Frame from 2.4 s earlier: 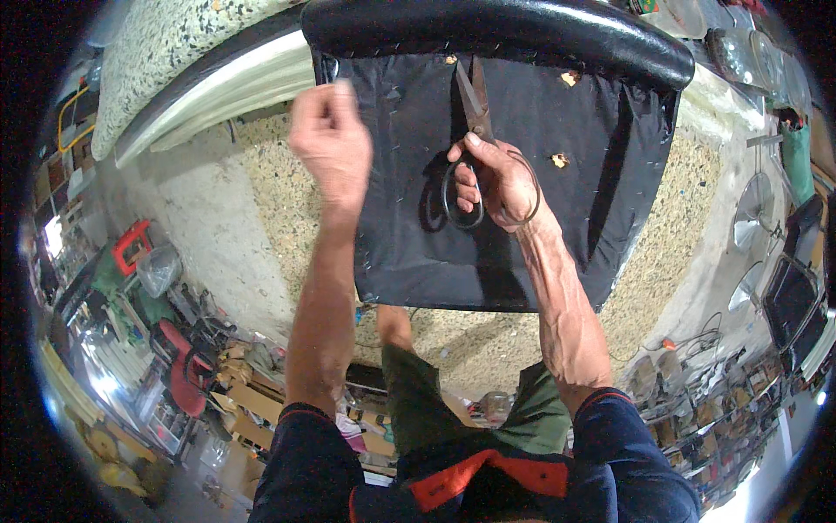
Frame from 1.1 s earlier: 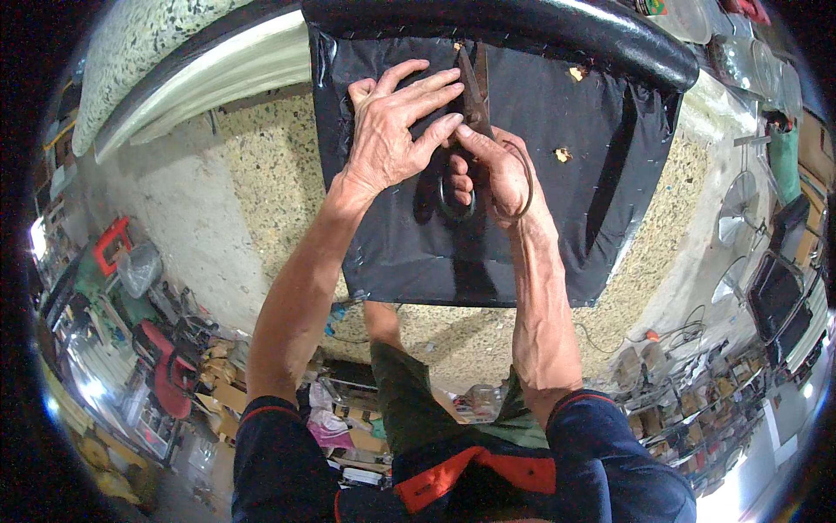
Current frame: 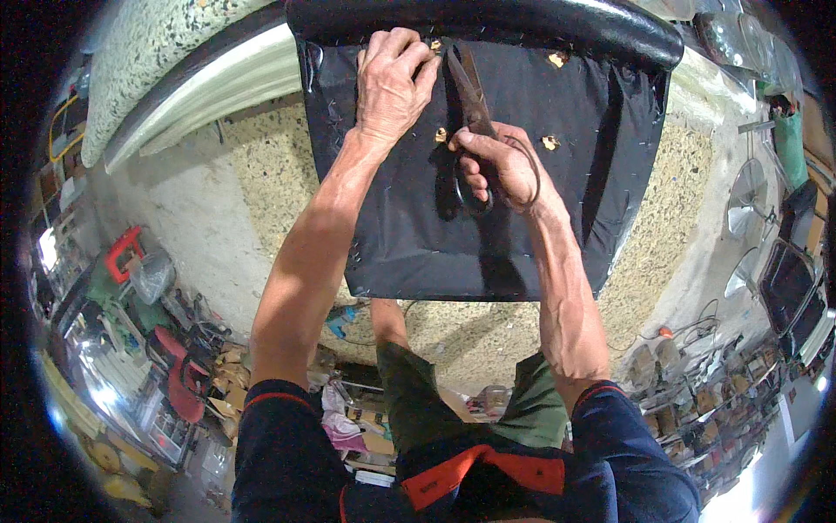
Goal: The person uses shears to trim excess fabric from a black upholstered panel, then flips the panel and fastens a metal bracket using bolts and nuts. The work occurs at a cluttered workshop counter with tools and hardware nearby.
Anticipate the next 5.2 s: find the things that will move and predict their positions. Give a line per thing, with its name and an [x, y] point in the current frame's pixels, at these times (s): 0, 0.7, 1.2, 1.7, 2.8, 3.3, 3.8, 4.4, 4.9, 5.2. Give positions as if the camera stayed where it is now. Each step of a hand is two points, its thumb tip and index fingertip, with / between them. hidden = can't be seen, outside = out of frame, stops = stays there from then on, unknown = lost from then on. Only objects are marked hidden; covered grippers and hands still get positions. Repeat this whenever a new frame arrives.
large metal shears: [479, 126] [450, 118] [487, 148] [488, 150] [465, 139] [478, 136] [473, 138] [528, 255] [529, 311] [519, 293]
left hand: [435, 60]/[432, 53] [419, 43]/[423, 30] [449, 51]/[439, 46] [403, 93]/[399, 96] [268, 109]/[280, 99] [441, 55]/[443, 42] [445, 70]/[435, 68] [458, 201]/[448, 169] [520, 241]/[537, 210] [516, 240]/[537, 215]
right hand: [460, 135]/[456, 150] [437, 124]/[419, 139] [468, 156]/[456, 164] [468, 155]/[456, 159] [445, 149]/[437, 159] [461, 135]/[445, 142] [454, 142]/[442, 149] [511, 270]/[499, 253] [527, 314]/[506, 314] [518, 295]/[494, 300]

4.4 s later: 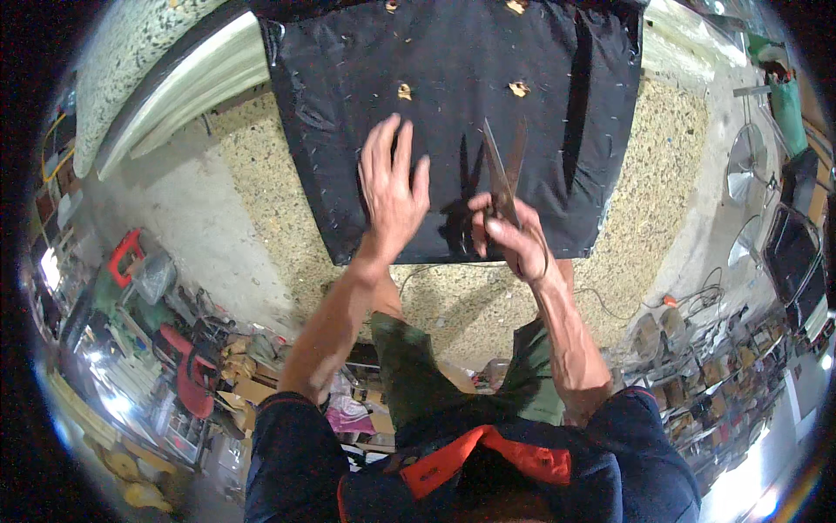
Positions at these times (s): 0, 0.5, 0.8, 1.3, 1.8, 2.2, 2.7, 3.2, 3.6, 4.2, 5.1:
large metal shears: [504, 204] [514, 268] [501, 247] [518, 232] [529, 233] [529, 232] [535, 222] [536, 221] [532, 241] [533, 231] [526, 222]
left hand: [428, 154]/[414, 121] [501, 196]/[515, 160] [497, 195]/[517, 167] [494, 192]/[512, 165] [497, 193]/[513, 170] [497, 193]/[510, 172] [498, 195]/[511, 172] [500, 193]/[507, 172] [512, 172]/[519, 167] [504, 166]/[508, 162] [493, 157]/[494, 153]
right hand: [485, 220]/[473, 204] [511, 271]/[489, 272] [499, 249]/[474, 256] [519, 233]/[496, 250] [532, 231]/[508, 250] [531, 232]/[511, 253] [531, 225]/[520, 246] [524, 224]/[528, 239] [529, 245]/[513, 264] [526, 234]/[517, 256] [511, 222]/[504, 243]

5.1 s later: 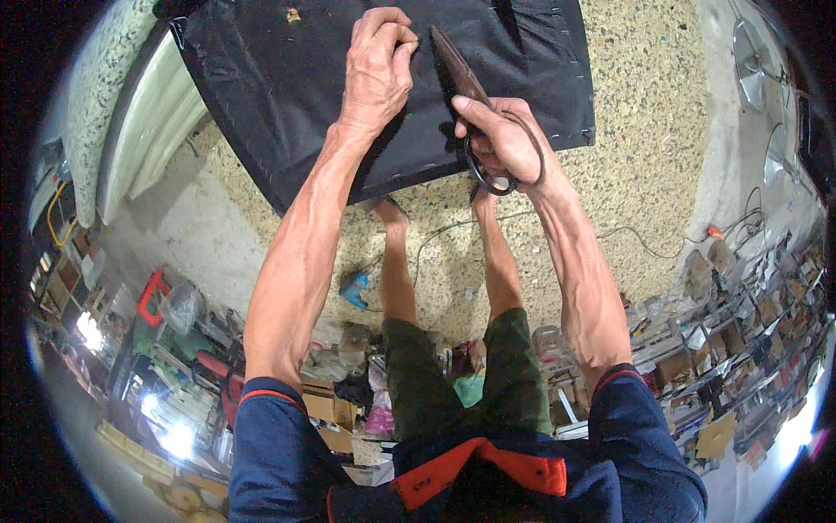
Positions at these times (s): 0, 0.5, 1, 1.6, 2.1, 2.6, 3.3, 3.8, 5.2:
large metal shears: [478, 103] [480, 120] [471, 122] [476, 118] [482, 122] [486, 125] [468, 135] [379, 158] [383, 143]
left hand: [410, 42]/[409, 37] [271, 130]/[281, 123] [410, 108]/[404, 98] [431, 53]/[427, 40] [404, 40]/[402, 33] [446, 62]/[441, 53] [340, 129]/[333, 88] [343, 126]/[341, 88] [341, 130]/[333, 102]
right hand: [456, 108]/[461, 141] [472, 119]/[455, 147] [472, 113]/[443, 141] [463, 119]/[454, 148] [459, 133]/[471, 152] [472, 128]/[457, 148] [450, 146]/[438, 165] [368, 163]/[366, 188] [362, 148]/[385, 168]

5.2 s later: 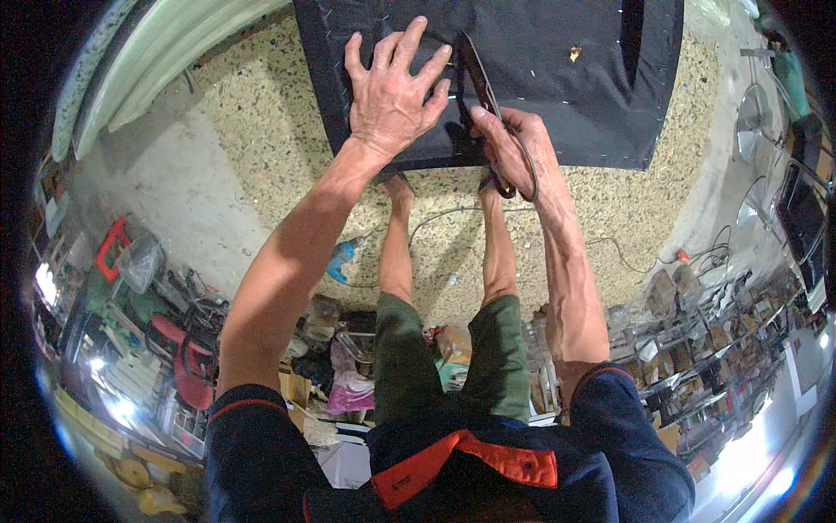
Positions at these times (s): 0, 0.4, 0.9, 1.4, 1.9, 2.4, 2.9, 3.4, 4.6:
large metal shears: [491, 111] [498, 129] [493, 119] [486, 116] [476, 102] [454, 215] [471, 290] [433, 244] hidden
left hand: [443, 83]/[450, 52] [439, 59]/[458, 37] [453, 45]/[456, 39] [440, 37]/[443, 31] [441, 31]/[440, 26] [198, 213]/[207, 196] [377, 235]/[376, 239] [383, 235]/[386, 239] [340, 232]/[340, 222]
right hand: [473, 109]/[478, 136] [486, 136]/[482, 165] [485, 119]/[472, 150] [471, 118]/[465, 150] [465, 107]/[457, 136] [441, 236]/[454, 231] [456, 301]/[473, 299] [408, 266]/[429, 237] outside

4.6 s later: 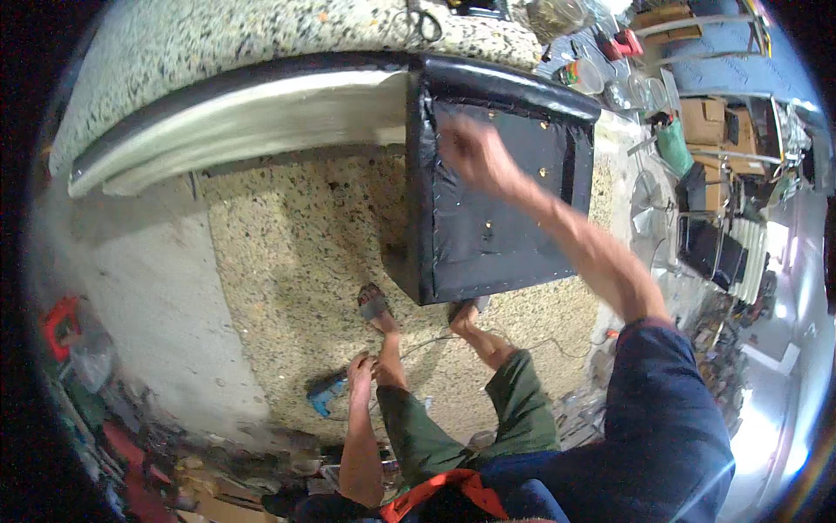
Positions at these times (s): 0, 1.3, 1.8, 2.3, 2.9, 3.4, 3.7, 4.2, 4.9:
black metal mounting bracket: [481, 7] outside [578, 106] [547, 185] [529, 167] [521, 163] stops
left hand: [359, 357]/[353, 350] outside [553, 114]/[556, 88] [533, 223]/[535, 204] [521, 199]/[522, 181] [518, 197]/[520, 179] [520, 196]/[521, 179] [521, 196]/[522, 174] [531, 56]/[535, 38]
right hand: [439, 141]/[437, 130] [458, 403]/[449, 409] [476, 385]/[472, 386] [471, 400]/[465, 402] [476, 399]/[470, 398] [478, 397]/[473, 395] [478, 395]/[472, 393] [479, 386]/[474, 387] [590, 186]/[592, 200]

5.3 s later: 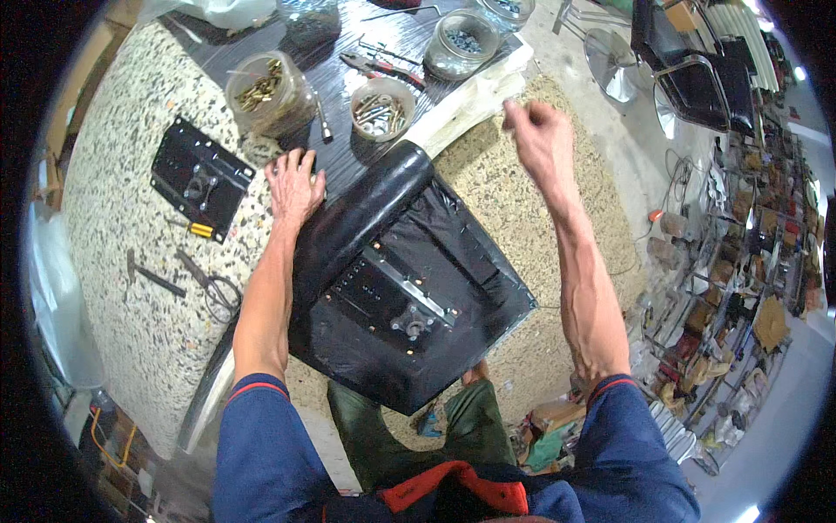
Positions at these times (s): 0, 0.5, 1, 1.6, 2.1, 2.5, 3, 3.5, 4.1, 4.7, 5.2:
small metal bolts: hidden hidden hidden hidden hidden hidden hidden [474, 56] [465, 232] [473, 281] [468, 271]
small silver washers: [380, 63] [380, 63] [380, 63] [380, 63] [380, 63] [380, 63] [379, 7] outside [435, 243] [458, 298] hidden
left hand: [321, 174]/[312, 154] [315, 175]/[312, 152] [309, 176]/[306, 154] [312, 175]/[310, 153] [335, 105]/[331, 97] [342, 103]/[329, 93] [342, 99]/[335, 102] [354, 69]/[354, 69] [444, 221]/[446, 221] [464, 288]/[464, 283] [465, 281]/[470, 272]
right hand: [506, 108]/[515, 123] [507, 1]/outside [504, 2]/outside outside [488, 5]/[492, 3] [487, 5]/[491, 4] [491, 4]/[490, 1] [464, 40]/[457, 38] [456, 220]/[457, 219] [468, 286]/[470, 277] [484, 284]/[477, 277]

